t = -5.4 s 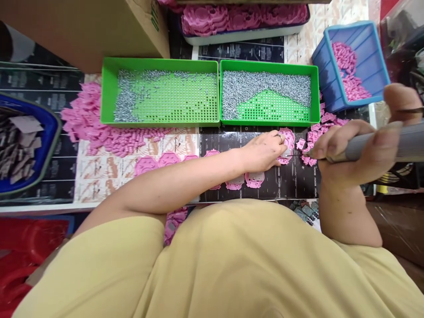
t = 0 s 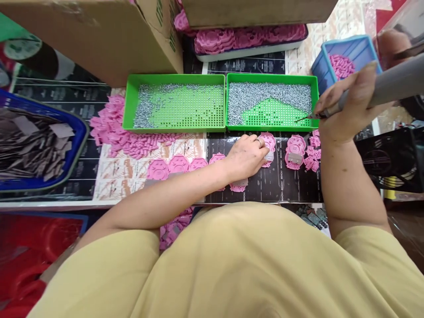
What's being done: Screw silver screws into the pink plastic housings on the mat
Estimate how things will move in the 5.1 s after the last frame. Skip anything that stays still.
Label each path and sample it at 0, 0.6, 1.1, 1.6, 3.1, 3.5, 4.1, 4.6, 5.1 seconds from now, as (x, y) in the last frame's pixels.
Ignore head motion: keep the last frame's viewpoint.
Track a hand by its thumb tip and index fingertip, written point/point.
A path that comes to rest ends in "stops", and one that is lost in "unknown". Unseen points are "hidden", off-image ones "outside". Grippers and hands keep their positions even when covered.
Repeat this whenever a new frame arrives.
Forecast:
grey electric screwdriver: hidden (349, 79) (342, 130) (339, 140) (345, 142) (346, 138) (349, 138) (345, 137) (340, 137)

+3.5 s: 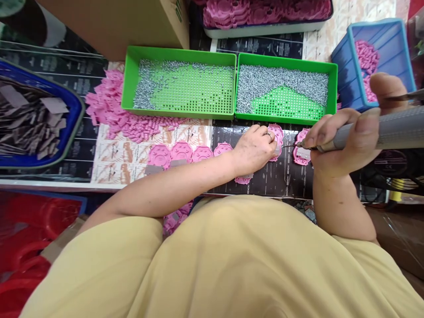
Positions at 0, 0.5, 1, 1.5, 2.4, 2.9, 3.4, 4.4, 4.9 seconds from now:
grey electric screwdriver: (379, 132) (382, 132) (380, 130) (377, 129) (363, 75) (356, 51) (364, 126) (361, 74) (359, 51)
pink plastic housing: (275, 142) (275, 142) (275, 142) (275, 142) (275, 142) (275, 142) (275, 142) (275, 142) (285, 143)
left hand: (272, 151)/(269, 147) (272, 154)/(267, 149) (273, 151)/(268, 149) (270, 150)/(267, 150) (269, 148)/(267, 149) (272, 146)/(269, 149) (269, 149)/(268, 149) (276, 152)/(275, 151) (281, 160)/(282, 141)
right hand: (367, 115)/(334, 117) (371, 113)/(350, 95) (365, 110)/(375, 86) (361, 109)/(367, 85) unknown

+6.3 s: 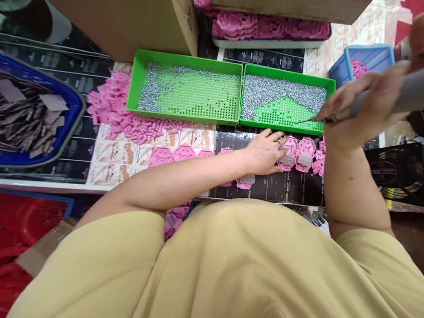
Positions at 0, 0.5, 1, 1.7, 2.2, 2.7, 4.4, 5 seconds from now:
grey electric screwdriver: (364, 97) (361, 76) (370, 140) (371, 148) (372, 154) (392, 98) hidden (352, 143)
pink plastic housing: (245, 180) (245, 180) (245, 180) (245, 180) (250, 169) (270, 151) stops
left hand: (283, 170)/(285, 150) (283, 172)/(292, 159) (280, 174)/(287, 162) (280, 173)/(289, 162) (247, 181)/(244, 172) (267, 161)/(265, 155) (264, 159)/(262, 156) (260, 159)/(260, 159)

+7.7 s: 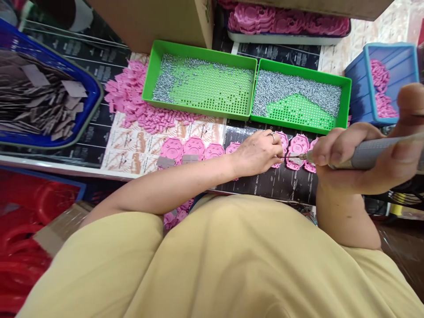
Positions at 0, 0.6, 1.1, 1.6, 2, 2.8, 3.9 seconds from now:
grey electric screwdriver: (378, 154) (380, 170) (360, 154) (374, 138) (374, 74) (386, 85) hidden
left hand: (280, 160)/(276, 157) (280, 163)/(273, 159) (271, 166)/(275, 152) (271, 166)/(272, 153) (273, 168)/(278, 147) (275, 164)/(278, 144) (276, 165)/(279, 144)
right hand: (409, 138)/(400, 103) (360, 161)/(392, 115) (331, 146)/(344, 118) (344, 141)/(365, 87) (343, 56)/(360, 36) (388, 59)/(351, 92) unknown

